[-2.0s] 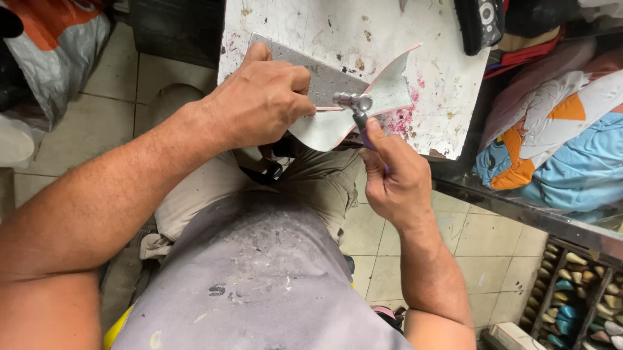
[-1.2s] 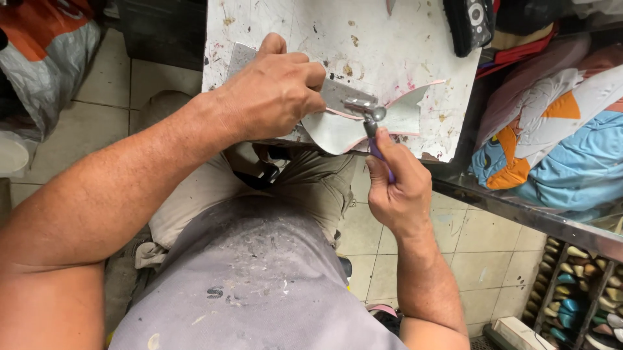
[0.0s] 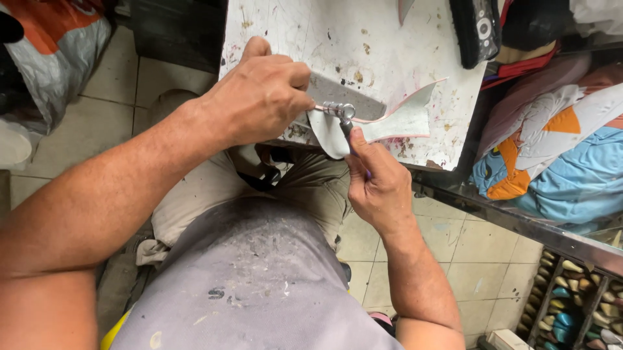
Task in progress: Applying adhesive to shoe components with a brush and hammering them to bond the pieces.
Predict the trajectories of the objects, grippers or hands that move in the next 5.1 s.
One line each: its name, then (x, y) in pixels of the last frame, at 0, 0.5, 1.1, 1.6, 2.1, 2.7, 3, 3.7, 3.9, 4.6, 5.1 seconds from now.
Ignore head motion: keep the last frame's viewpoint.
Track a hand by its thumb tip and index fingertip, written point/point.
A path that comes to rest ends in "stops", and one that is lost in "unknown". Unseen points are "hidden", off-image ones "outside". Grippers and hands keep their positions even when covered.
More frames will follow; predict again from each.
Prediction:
small hammer with purple handle: (354, 144) (348, 139) (359, 136) (395, 157) (379, 147) (426, 136) (419, 125) stops
white-lined shoe upper with pink edge: (375, 127) (376, 126) (377, 134) (377, 134) (377, 134) (358, 121) (345, 143) (359, 246) (400, 216) outside outside
left hand: (301, 96)/(282, 114) (309, 106)/(303, 109) (313, 124)/(311, 54) (312, 125)/(314, 62) (297, 118)/(296, 74) (337, 155)/(323, 138) (320, 141)/(324, 142) (352, 225)/(352, 221) (378, 200)/(384, 198) outside outside
right hand: (353, 157)/(353, 131) (349, 155)/(348, 128) (356, 146)/(355, 120) (392, 168)/(399, 148) (381, 166)/(383, 141) (418, 152)/(434, 129) (388, 157)/(404, 144) (355, 223)/(374, 205) (391, 206)/(411, 183) outside outside

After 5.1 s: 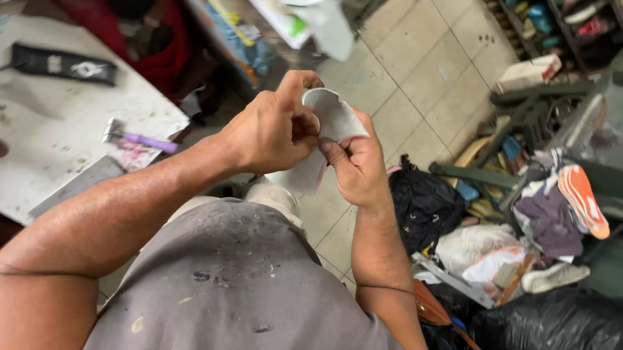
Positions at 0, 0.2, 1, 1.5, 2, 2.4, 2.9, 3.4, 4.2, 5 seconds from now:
white-lined shoe upper with pink edge: (323, 138) (412, 140) (534, 28) outside outside outside outside outside outside outside
left hand: (305, 138)/(315, 89) (388, 133)/(409, 97) (505, 39)/(522, 4) outside outside outside outside outside outside outside
right hand: (324, 141)/(338, 111) (403, 140)/(411, 139) (521, 41)/(536, 29) outside outside outside outside outside outside outside

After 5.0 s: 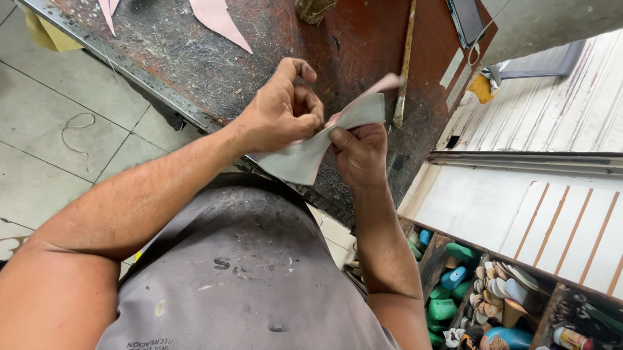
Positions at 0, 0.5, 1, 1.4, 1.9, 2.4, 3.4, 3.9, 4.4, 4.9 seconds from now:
white-lined shoe upper with pink edge: (328, 131) (314, 101) (309, 104) (309, 104) (309, 104) (309, 104) (309, 104) (309, 104) (303, 107) (304, 107)
long wooden glue brush: (409, 49) (409, 46) outside outside outside outside outside (414, 121) (370, 135) (366, 144)
small crusty glue jar: (314, 9) (314, 9) outside (315, 5) (322, 6) (321, 6) (317, 10) (319, 16) (311, 21) (311, 21)
small round jar cap: hidden hidden outside outside outside (355, 34) stops
left hand: (314, 120)/(315, 84) (299, 94)/(305, 95) (328, 36)/outside (319, 30)/outside (316, 36)/outside (317, 37)/outside (312, 39)/outside (305, 39)/(298, 19) (287, 136)/(328, 56) (282, 138)/(325, 58)
right hand: (331, 133)/(338, 116) (388, 95)/(408, 79) (404, 68)/(406, 51) outside (364, 0)/outside outside outside (377, 99)/(368, 109) (315, 115)/(323, 113) (312, 117)/(316, 119)

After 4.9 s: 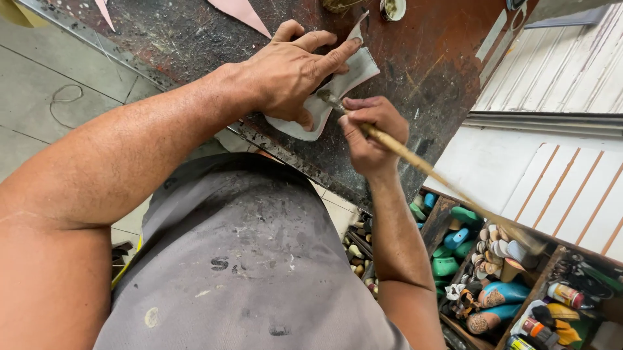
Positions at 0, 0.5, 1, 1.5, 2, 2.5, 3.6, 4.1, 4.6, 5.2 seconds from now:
white-lined shoe upper with pink edge: (328, 95) (330, 93) (332, 93) (329, 97) (332, 97) (329, 98) (321, 88) (226, 139) outside outside
long wooden glue brush: (419, 163) (407, 174) (401, 182) (400, 195) (395, 199) (447, 88) (422, 46) (422, 46) hidden hidden
small crusty glue jar: (340, 4) (340, 4) (340, 4) (340, 4) (340, 4) (340, 4) (340, 4) outside outside outside
small round jar cap: (392, 8) (392, 8) (392, 8) (392, 8) (392, 8) (392, 8) outside outside outside outside
left hand: (308, 134)/(358, 43) (308, 134)/(358, 41) (306, 134)/(357, 42) (308, 132)/(356, 43) (304, 130)/(355, 46) (300, 138)/(357, 46) (327, 122)/(343, 111) (231, 197)/(228, 179) outside outside
right hand: (344, 115)/(350, 119) (349, 115)/(352, 120) (348, 113)/(351, 117) (333, 117)/(335, 120) (334, 117)/(336, 124) (407, 109)/(423, 94) outside (340, 8)/outside (260, 32)/outside (143, 135)/(144, 139)

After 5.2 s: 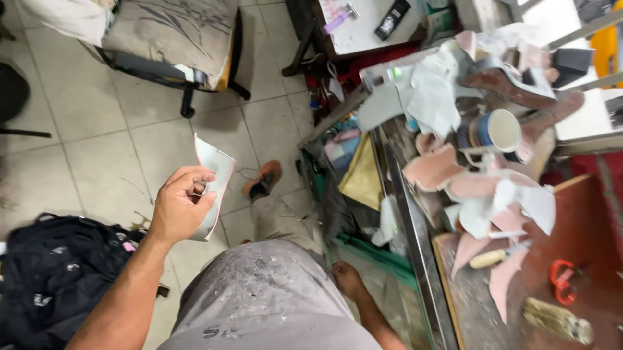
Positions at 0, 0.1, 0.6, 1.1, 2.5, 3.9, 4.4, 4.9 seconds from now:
small hammer with purple handle: (339, 20) (339, 20) (339, 20) (339, 20) (355, 20) (351, 15) stops
white-lined shoe upper with pink edge: (214, 185) (204, 161) (269, 25) outside outside stops
left hand: (211, 194)/(214, 182) (204, 166)/(206, 152) (268, 34)/outside outside outside outside outside outside
right hand: (334, 270)/(331, 272) (327, 255)/(324, 251) (319, 184)/(314, 191) (283, 155)/(286, 157) (350, 12)/(357, 12) outside outside outside

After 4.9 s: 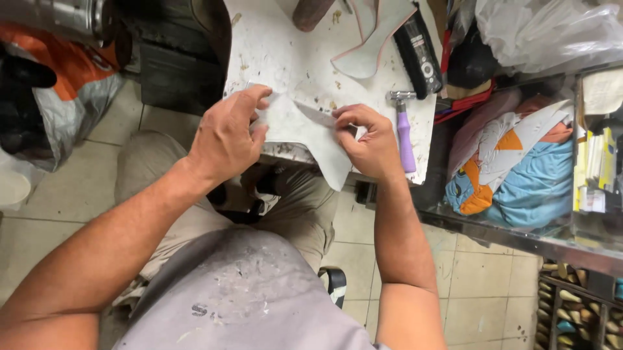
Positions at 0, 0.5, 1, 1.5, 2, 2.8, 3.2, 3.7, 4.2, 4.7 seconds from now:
white lining piece: (304, 131) (304, 136) (304, 136) (304, 136) (307, 133) (313, 104) stops
pink leather shoe upper piece: (362, 14) (349, 3) (384, 13) (408, 75) (385, 206) (310, 164) (309, 129) (307, 131) (306, 119) (304, 120)
left hand: (264, 129)/(267, 93) (223, 148)/(208, 118) (195, 187)/(182, 163) (257, 174)/(255, 149) (277, 148)/(273, 125) (256, 149)/(262, 113) (261, 108)/(269, 101) (265, 101)/(272, 101) (262, 94)/(272, 92) (262, 96)/(270, 94)
right hand: (336, 130)/(338, 124) (363, 28)/(366, 5) outside (411, 84)/(416, 64) (362, 209)/(369, 197) (346, 173)/(369, 153) (339, 138)/(349, 120) (339, 141)/(342, 135) (337, 123)/(338, 117) (335, 123)/(339, 115)

